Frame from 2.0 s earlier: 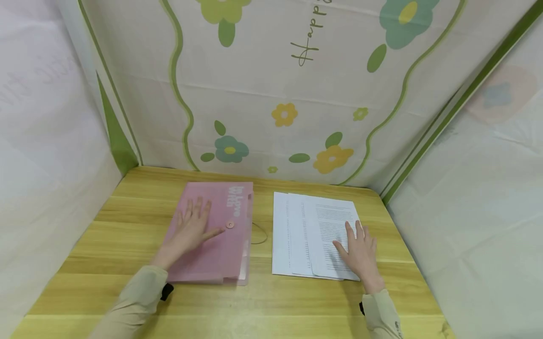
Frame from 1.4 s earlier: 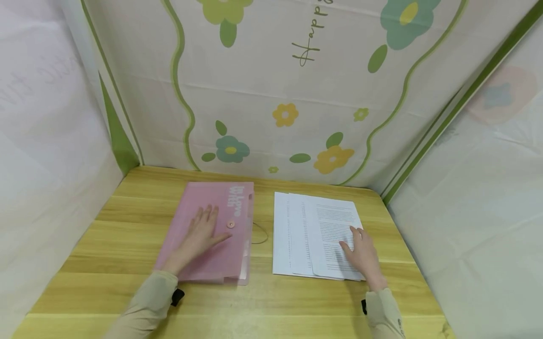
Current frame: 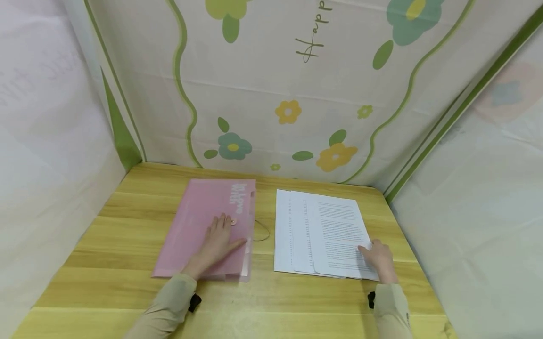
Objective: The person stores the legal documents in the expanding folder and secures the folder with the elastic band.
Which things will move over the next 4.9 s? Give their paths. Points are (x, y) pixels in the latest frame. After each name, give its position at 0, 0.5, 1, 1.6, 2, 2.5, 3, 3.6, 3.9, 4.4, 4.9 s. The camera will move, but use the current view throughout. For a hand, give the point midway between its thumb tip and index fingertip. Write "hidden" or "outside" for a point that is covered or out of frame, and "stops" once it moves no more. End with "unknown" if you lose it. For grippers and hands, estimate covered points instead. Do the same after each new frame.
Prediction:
printed white document: (338, 235) (338, 235) (338, 235) (341, 235) (341, 235) (340, 234) (341, 233) (342, 231) (341, 230) (333, 229) (327, 227)

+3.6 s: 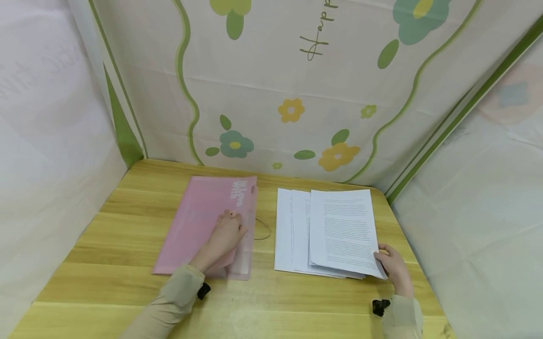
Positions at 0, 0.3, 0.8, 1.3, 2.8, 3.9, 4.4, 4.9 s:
printed white document: (344, 231) (342, 231) (334, 229) (329, 227) (298, 219) (281, 218) (273, 218) (267, 220)
left hand: (241, 229) (240, 228) (235, 221) (227, 218) (224, 216) stops
right hand: (378, 251) (376, 252) (368, 251) (362, 248) (332, 238) (315, 236) (306, 236) (299, 236)

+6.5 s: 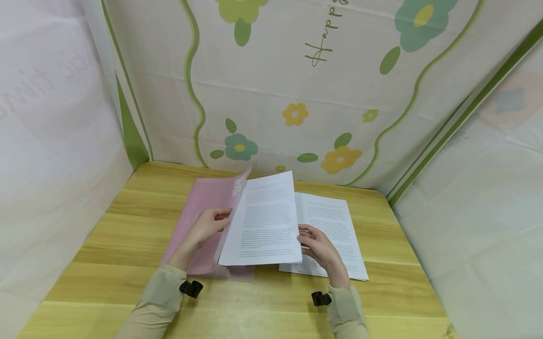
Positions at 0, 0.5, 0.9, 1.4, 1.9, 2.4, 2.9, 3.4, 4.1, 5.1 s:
printed white document: (263, 219) (257, 218) (255, 221) (250, 220) (247, 219) (247, 219) (243, 219) (241, 223) stops
right hand: (296, 233) (290, 232) (285, 232) (280, 232) (276, 232) (276, 232) (268, 233) (261, 235) (253, 236) (246, 239)

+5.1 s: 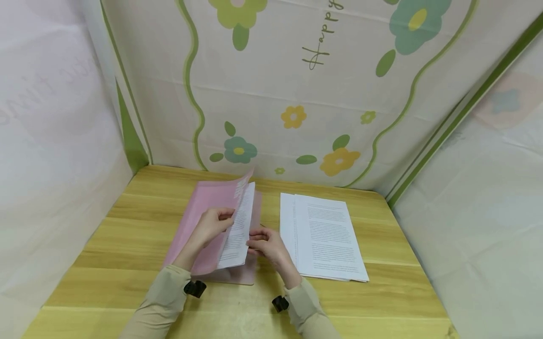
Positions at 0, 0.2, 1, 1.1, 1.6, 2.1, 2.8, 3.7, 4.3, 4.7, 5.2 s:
right hand: (246, 240) (243, 242) (243, 243) (246, 243) (269, 240) (292, 241) (326, 247) (350, 251) (354, 253) stops

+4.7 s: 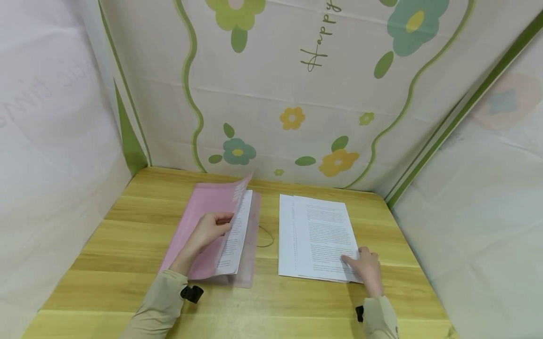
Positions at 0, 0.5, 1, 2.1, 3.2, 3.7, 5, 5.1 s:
printed white document: (327, 239) (327, 239) (327, 238) (327, 239) (329, 232) (324, 233) (306, 228) (305, 228)
right hand: (354, 255) (355, 259) (355, 260) (361, 256) (359, 255) (354, 257) (336, 252) (335, 252)

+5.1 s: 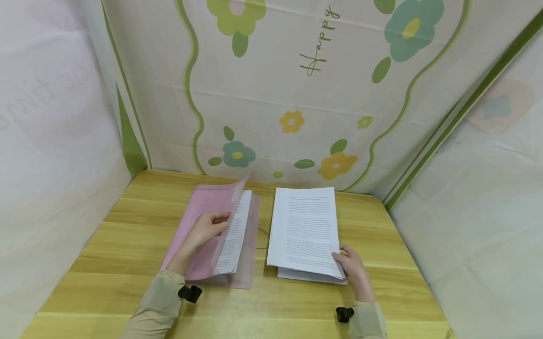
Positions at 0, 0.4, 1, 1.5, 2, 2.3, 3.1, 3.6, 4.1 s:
printed white document: (305, 230) (299, 229) (293, 227) (289, 228) (286, 228) (283, 228) (275, 229) (270, 229) (265, 229)
right hand: (334, 254) (329, 251) (323, 249) (319, 250) (315, 250) (313, 250) (303, 249) (299, 249) (292, 249)

